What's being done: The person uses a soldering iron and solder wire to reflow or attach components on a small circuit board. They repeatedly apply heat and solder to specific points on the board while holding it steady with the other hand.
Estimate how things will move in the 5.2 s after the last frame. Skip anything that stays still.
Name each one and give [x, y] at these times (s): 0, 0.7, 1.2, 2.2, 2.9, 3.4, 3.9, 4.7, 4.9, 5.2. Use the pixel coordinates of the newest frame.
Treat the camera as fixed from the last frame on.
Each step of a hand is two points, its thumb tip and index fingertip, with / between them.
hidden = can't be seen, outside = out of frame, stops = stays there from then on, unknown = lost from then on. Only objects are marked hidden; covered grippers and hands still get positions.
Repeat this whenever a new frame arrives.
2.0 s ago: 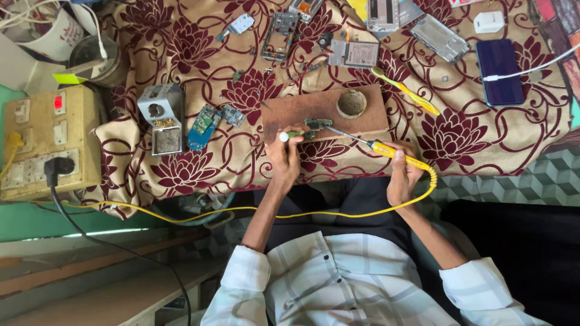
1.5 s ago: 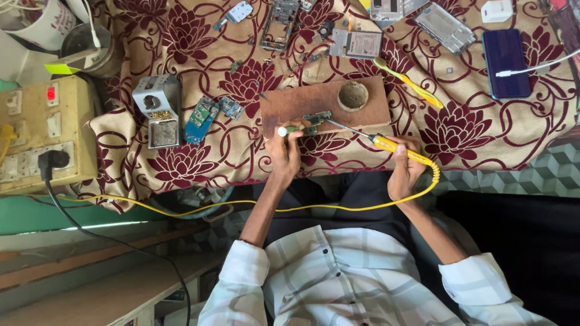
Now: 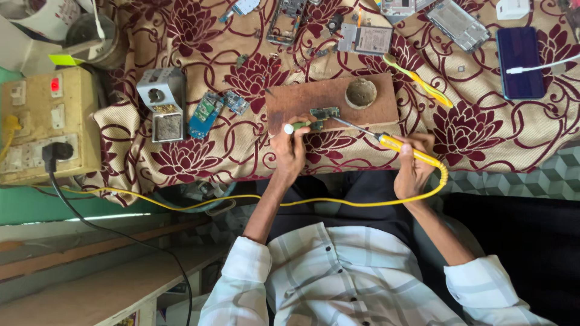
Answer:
yellow soldering iron: [391, 142] [390, 130] [415, 125] [426, 122] [392, 153] [391, 147] [394, 141] [388, 142] [390, 139] [389, 130]
left hand: [301, 125]/[305, 123] [303, 129]/[311, 128] [301, 129]/[308, 126] [300, 130]/[306, 127] [302, 124]/[308, 109] [296, 124]/[300, 122] stops
right hand: [406, 146]/[395, 138] [399, 124]/[393, 118] [429, 122]/[420, 120] [443, 129]/[431, 117] [402, 156]/[395, 144] [400, 154]/[396, 138] [411, 146]/[395, 136] [402, 147]/[392, 139] [402, 140]/[392, 134] [401, 127]/[392, 125]

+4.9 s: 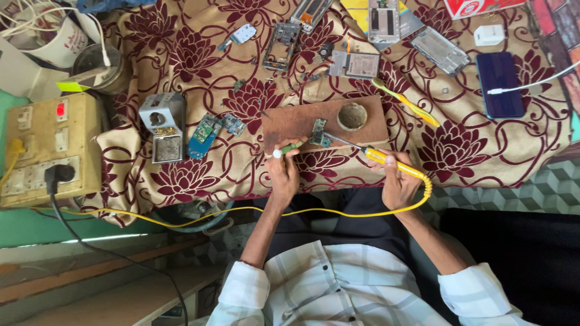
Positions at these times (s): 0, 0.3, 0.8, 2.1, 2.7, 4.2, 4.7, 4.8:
yellow soldering iron: [378, 156] [375, 147] [362, 132] [366, 137] [415, 135] [379, 158] [382, 171] [381, 174]
green screwdriver with white cap: [286, 149] [287, 148] [291, 150] [289, 147] [291, 148] [295, 149] [293, 133] [301, 122]
left hand: [288, 148]/[293, 140] [289, 149]/[295, 141] [289, 151]/[289, 138] [291, 149]/[299, 146] [291, 149]/[299, 141] [295, 148]/[300, 142] [292, 135]/[298, 125] [296, 130]/[301, 122]
right hand: [389, 157]/[380, 151] [387, 145]/[379, 143] [369, 117]/[379, 133] [368, 130]/[376, 140] [430, 130]/[421, 130] [389, 162]/[383, 151] [393, 179]/[387, 164] [390, 181]/[385, 167]

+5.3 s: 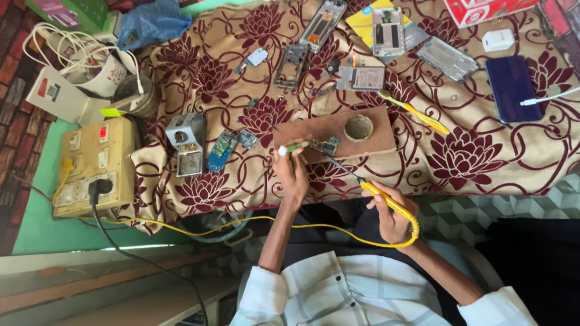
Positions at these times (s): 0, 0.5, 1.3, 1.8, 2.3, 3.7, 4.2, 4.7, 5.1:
yellow soldering iron: [372, 188] [382, 197] [377, 193] [381, 194] [389, 180] [392, 183] [378, 170] [352, 143] [354, 134]
left hand: [296, 147]/[299, 143] [257, 253]/[265, 251] [290, 155]/[299, 148] [290, 149]/[304, 145] [290, 151]/[299, 146] [289, 157]/[294, 148] stops
right hand: [378, 194]/[375, 182] [387, 208]/[385, 191] [387, 206]/[383, 189] [388, 200]/[385, 186] [404, 190]/[395, 177] [403, 183]/[396, 178] [389, 168]/[384, 166] [353, 136]/[362, 144] [350, 128]/[361, 131]

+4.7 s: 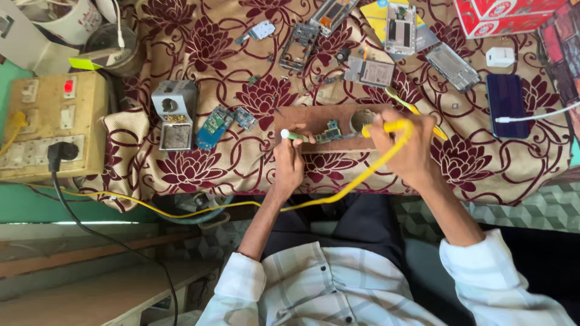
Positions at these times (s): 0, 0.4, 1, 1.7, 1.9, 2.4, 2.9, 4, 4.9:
yellow soldering iron: [372, 130] [373, 121] [369, 129] [414, 140] [412, 135] [420, 148] [399, 165] [388, 171] [389, 168]
green screwdriver with white cap: [295, 136] [293, 136] [293, 137] [294, 138] [294, 138] [295, 140] [291, 134] [317, 118] [305, 141]
left hand: [296, 137]/[301, 132] [296, 138]/[301, 134] [294, 139]/[300, 131] [296, 138]/[300, 133] [296, 139]/[300, 135] [297, 140]/[301, 134] [294, 133]/[299, 128] [312, 123]/[321, 114] [303, 141]/[310, 136]
right hand: [374, 123]/[381, 133] [371, 115]/[381, 119] [371, 119]/[377, 130] [432, 130]/[419, 139] [430, 127]/[418, 134] [441, 143]/[423, 143] [417, 167]/[402, 163] [397, 176]/[392, 168] [402, 172]/[394, 166]

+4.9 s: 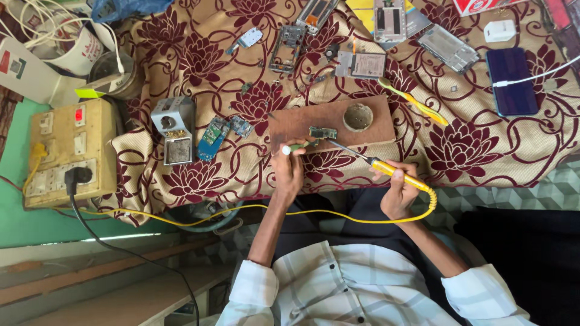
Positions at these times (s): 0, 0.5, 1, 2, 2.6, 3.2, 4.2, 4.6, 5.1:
yellow soldering iron: [383, 167] [382, 168] [381, 168] [382, 165] [379, 166] [362, 145] [409, 139] [400, 136] [406, 152]
green screwdriver with white cap: [295, 147] [291, 143] [298, 129] [294, 145] stops
left hand: [294, 147]/[300, 141] [291, 144]/[298, 138] [290, 129]/[300, 119] [293, 148]/[298, 139] [294, 153]/[303, 144] stops
right hand: [397, 170]/[389, 163] [395, 172]/[386, 166] [393, 174]/[385, 165] [395, 169]/[389, 162] [390, 167]/[385, 163] [369, 140]/[372, 148] [428, 130]/[416, 139] [416, 129]/[406, 134] [424, 159]/[411, 148]

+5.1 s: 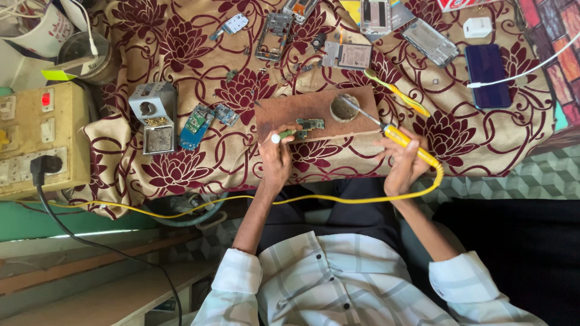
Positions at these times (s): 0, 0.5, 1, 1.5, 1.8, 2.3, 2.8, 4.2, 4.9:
yellow soldering iron: [396, 136] [372, 157] [371, 157] [367, 157] [366, 160] [366, 159] [364, 161] stops
right hand: [414, 142]/[401, 133] [384, 163]/[372, 151] [384, 165]/[375, 153] [379, 168]/[372, 153] [377, 166]/[371, 153] [374, 167]/[369, 154] [372, 168]/[368, 155] [372, 171]/[370, 158] [372, 164]/[368, 153]

